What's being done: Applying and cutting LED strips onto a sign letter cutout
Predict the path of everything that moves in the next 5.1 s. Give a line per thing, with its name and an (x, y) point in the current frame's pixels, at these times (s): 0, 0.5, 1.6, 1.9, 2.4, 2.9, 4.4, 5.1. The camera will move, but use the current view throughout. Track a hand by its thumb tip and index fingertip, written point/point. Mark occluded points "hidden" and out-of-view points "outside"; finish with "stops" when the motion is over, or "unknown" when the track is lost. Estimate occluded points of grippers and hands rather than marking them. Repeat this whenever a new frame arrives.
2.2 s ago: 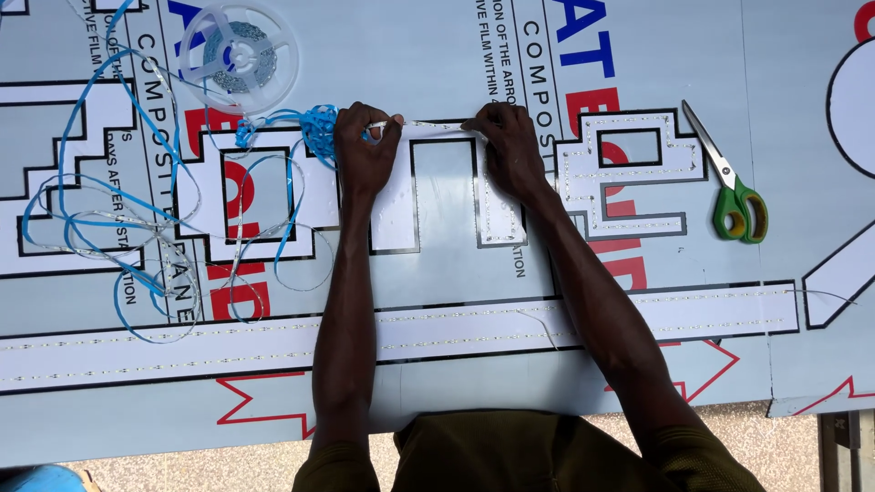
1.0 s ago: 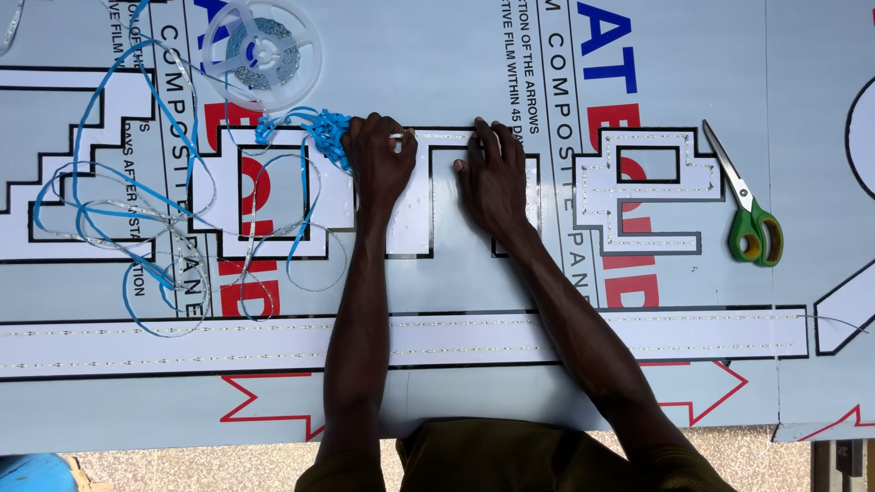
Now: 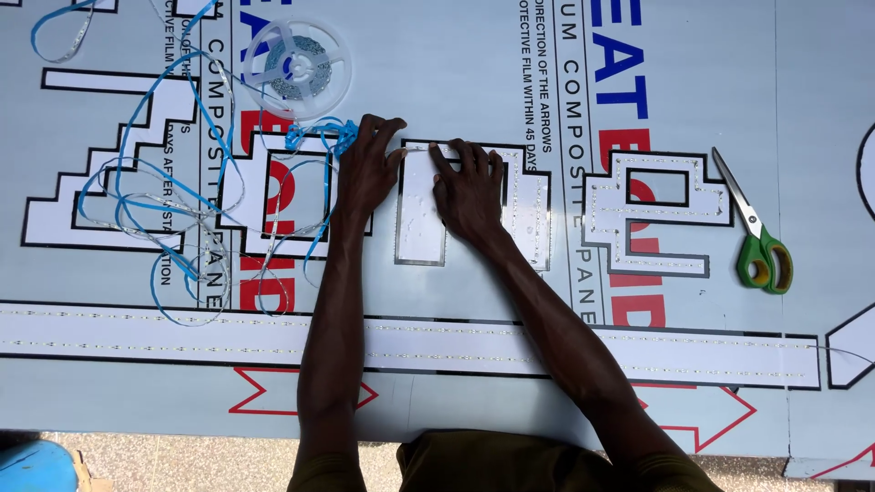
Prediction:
white LED strip with curled blue backing: (407, 145) (402, 148) (414, 156) (415, 153) (418, 152) (411, 167) (397, 202) (397, 212)
left hand: (403, 147)/(405, 124) (402, 150)/(404, 149) (415, 160)/(414, 159) (413, 161)/(413, 156) (421, 176)/(416, 153) (413, 194)/(410, 175) (376, 176)/(407, 157) (378, 171)/(405, 159)
right hand: (438, 178)/(431, 146) (440, 182)/(421, 147) (423, 151)/(424, 146) (421, 145)/(425, 144) (433, 160)/(416, 144) (438, 169)/(416, 153) (390, 213)/(405, 189) (395, 229)/(398, 224)

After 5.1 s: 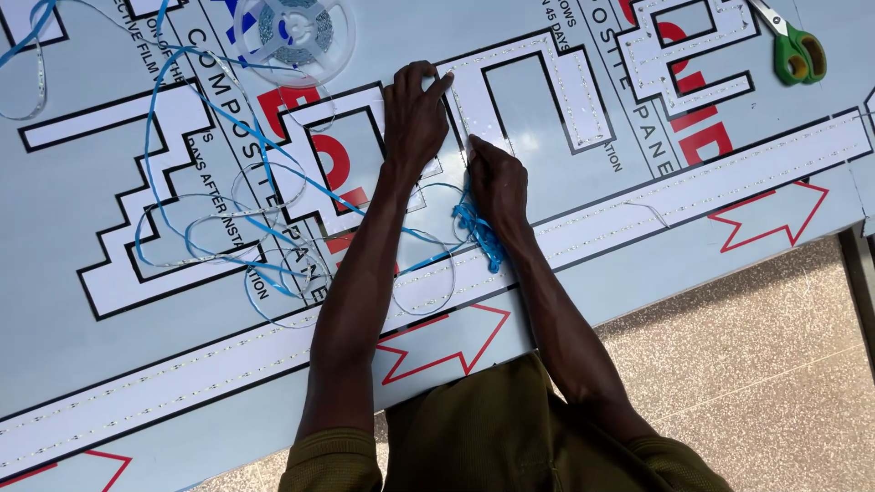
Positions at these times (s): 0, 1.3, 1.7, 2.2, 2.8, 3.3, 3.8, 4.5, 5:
white LED strip with curled blue backing: (463, 134) (496, 188) (494, 205) (492, 197) (485, 177) (485, 172) (487, 169) (502, 166) (544, 151)
left hand: (426, 102)/(451, 77) (464, 160)/(467, 124) (469, 172)/(474, 136) (470, 182)/(478, 149) (473, 188)/(482, 167) (468, 175)/(482, 160) (480, 173)/(478, 172) (479, 171)/(478, 164) (505, 195)/(499, 191)
right hand: (474, 148)/(469, 145) (518, 218)/(510, 207) (506, 232)/(504, 225) (526, 195)/(542, 185) (491, 179)/(491, 177) (492, 166)/(492, 165) (492, 164)/(495, 163) (536, 167)/(530, 167) (662, 123)/(658, 107)

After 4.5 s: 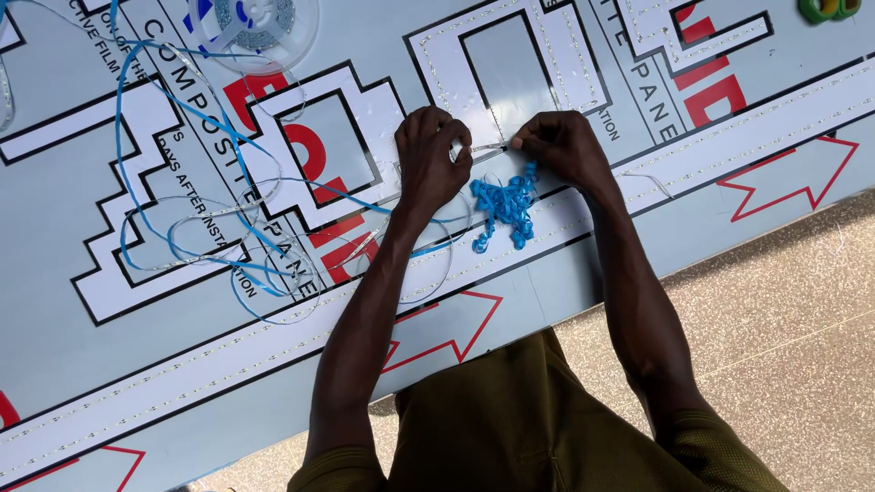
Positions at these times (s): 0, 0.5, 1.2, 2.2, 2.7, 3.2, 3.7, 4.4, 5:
white LED strip with curled blue backing: (488, 146) (532, 127) (509, 131) (497, 119) (483, 121) stops
left hand: (465, 152)/(462, 145) (492, 178)/(486, 173) (507, 165)/(491, 137) (485, 139)/(490, 134) (485, 151)/(489, 148) (483, 144)/(493, 137) (485, 139)/(491, 148) (486, 148)/(491, 150) (486, 147)/(486, 137)
right hand: (524, 145)/(518, 145) (661, 86)/(656, 68) (526, 121)/(523, 121) (500, 122)/(500, 115) (482, 123)/(484, 107) (483, 118)/(480, 107) (484, 119)/(482, 108) (483, 113)/(482, 105) (483, 114)/(476, 101)

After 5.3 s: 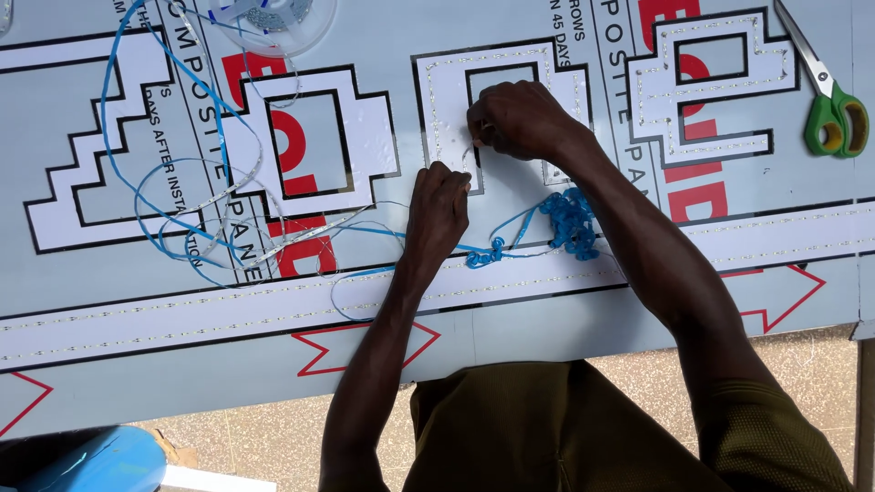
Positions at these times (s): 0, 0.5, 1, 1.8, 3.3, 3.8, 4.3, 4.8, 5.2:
green-handled scissors: (826, 90) (826, 90) (826, 90) (826, 90) (826, 90) (826, 90) (837, 93) (796, 80) (611, 146)
white LED strip with curled blue backing: (469, 150) (465, 142) (462, 136) (480, 68) (462, 64) (472, 55) (514, 63) (514, 63) (476, 64)
left hand: (459, 185)/(469, 184) (461, 186)/(469, 183) (461, 185)/(461, 156) (460, 103)/(463, 93) (447, 73)/(452, 68) (452, 67)/(448, 34) (747, 196)/(751, 169) (663, 173)/(666, 161) (460, 96)/(455, 69)
right hand: (492, 134)/(484, 142) (465, 100)/(472, 104) (482, 99)/(462, 90) (686, 42)/(690, 20) (459, 132)/(455, 94) (549, 161)/(536, 141) (829, 144)/(823, 133) (820, 130)/(826, 136) (629, 215)/(601, 183)

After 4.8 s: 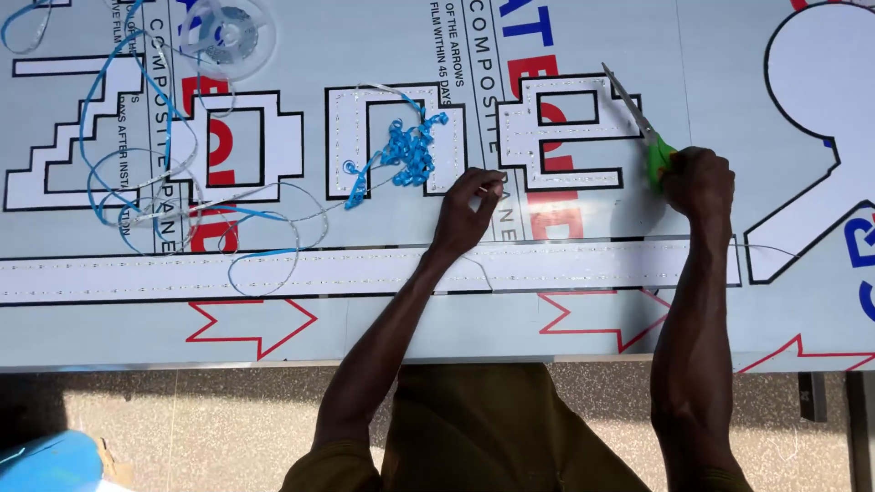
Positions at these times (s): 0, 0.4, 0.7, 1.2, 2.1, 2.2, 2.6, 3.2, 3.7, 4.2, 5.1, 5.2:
green-handled scissors: (648, 134) (465, 164) (406, 175) (383, 178) (432, 113) (432, 109) (438, 115) (437, 117) (437, 118) (434, 113) stops
white LED strip with curled blue backing: (386, 90) (370, 96) (377, 95) (373, 92) (365, 84) (364, 80) (365, 80) (370, 80) (374, 81) (378, 83) (373, 80) (372, 79)
left hand: (498, 186)/(504, 178) (358, 120)/(352, 98) (358, 98)/(358, 96) (352, 93)/(355, 92) (360, 85)/(358, 84) stops
right hand: (666, 174)/(673, 181) (475, 220)/(451, 192) (401, 214)/(390, 208) (384, 206)/(380, 211) (454, 127)/(468, 124) (454, 123)/(463, 118) (463, 112)/(462, 120) (461, 120)/(456, 135) (457, 121)/(454, 136) (455, 115)/(453, 131) stops

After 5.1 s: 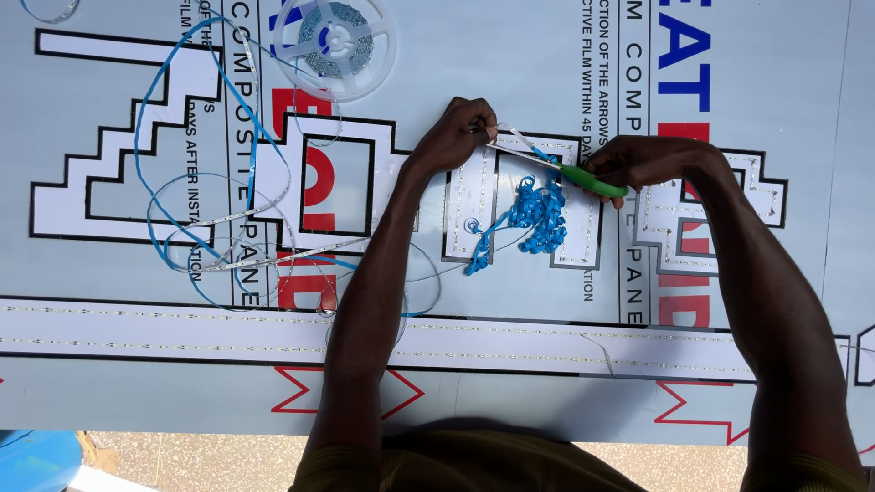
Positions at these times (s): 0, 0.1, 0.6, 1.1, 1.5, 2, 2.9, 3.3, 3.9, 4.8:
green-handled scissors: (562, 168) (561, 167) (560, 164) (560, 165) (564, 165) (565, 166) (642, 204) (640, 277) (658, 344) (613, 318)
white LED strip with curled blue backing: (510, 128) (511, 129) (512, 125) (513, 127) (516, 126) (516, 126) (495, 128) (494, 233) (520, 357) (479, 388)
left hand: (495, 135)/(492, 133) (494, 134)/(491, 132) (495, 133)/(492, 131) (488, 133)/(495, 132) (494, 132)/(497, 131) (494, 132)/(498, 131) (487, 129)/(473, 130) (484, 247)/(485, 229) (531, 390)/(534, 362) (497, 401)/(501, 393)
right hand: (602, 177)/(594, 194) (605, 182)/(592, 195) (599, 177)/(584, 183) (604, 179)/(583, 180) (607, 178)/(584, 178) (607, 178)/(588, 178) (624, 244)/(628, 223) (629, 320)/(649, 304) (653, 386)/(663, 364) (606, 354)/(615, 335)

